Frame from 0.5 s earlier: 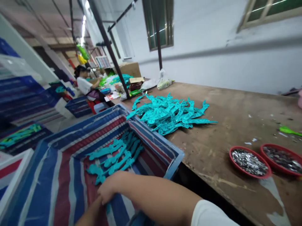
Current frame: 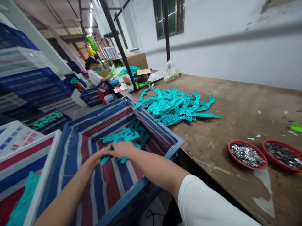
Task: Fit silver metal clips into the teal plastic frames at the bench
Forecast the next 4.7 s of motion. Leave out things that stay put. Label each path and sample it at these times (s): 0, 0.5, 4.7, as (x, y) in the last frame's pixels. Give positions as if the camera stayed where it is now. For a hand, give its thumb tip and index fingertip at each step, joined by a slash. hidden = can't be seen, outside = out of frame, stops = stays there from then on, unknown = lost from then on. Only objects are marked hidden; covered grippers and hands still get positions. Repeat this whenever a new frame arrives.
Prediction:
teal plastic frame: (118, 148) (53, 154) hidden
left hand: (118, 134)/(118, 140) (107, 140)/(98, 141) (148, 144)/(148, 148)
right hand: (103, 152)/(108, 145) (104, 140)/(108, 144) (151, 151)/(156, 151)

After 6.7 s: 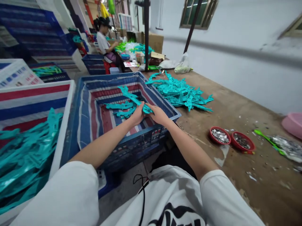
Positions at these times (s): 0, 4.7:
left hand: (146, 98)/(144, 102) (106, 98)/(107, 99)
right hand: (150, 112)/(144, 107) (173, 95)/(175, 95)

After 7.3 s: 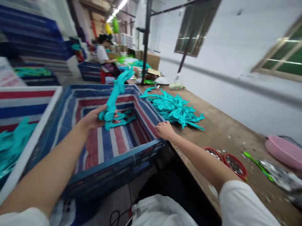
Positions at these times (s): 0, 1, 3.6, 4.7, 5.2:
teal plastic frame: hidden hidden hidden (118, 124) (141, 106)
right hand: (155, 130)/(154, 132) (99, 118)/(106, 122) (106, 111)/(114, 110) (122, 121)/(124, 120) unknown

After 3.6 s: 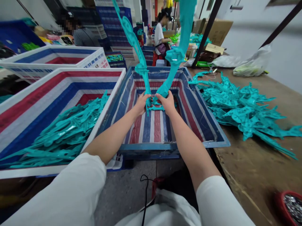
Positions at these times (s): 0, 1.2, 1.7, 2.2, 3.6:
teal plastic frame: hidden (160, 108) (188, 94) (227, 75) (219, 92)
left hand: (153, 94)/(150, 90) (149, 92)/(146, 93) (159, 118)/(159, 115) (159, 129)/(160, 125) (163, 112)/(161, 108)
right hand: (153, 93)/(160, 93) (165, 106)/(167, 106) unknown

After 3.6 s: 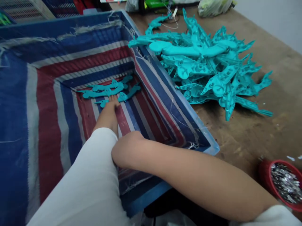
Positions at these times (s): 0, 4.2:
teal plastic frame: (118, 99) (31, 86)
left hand: (125, 102)/(121, 97) (30, 99)/(49, 107)

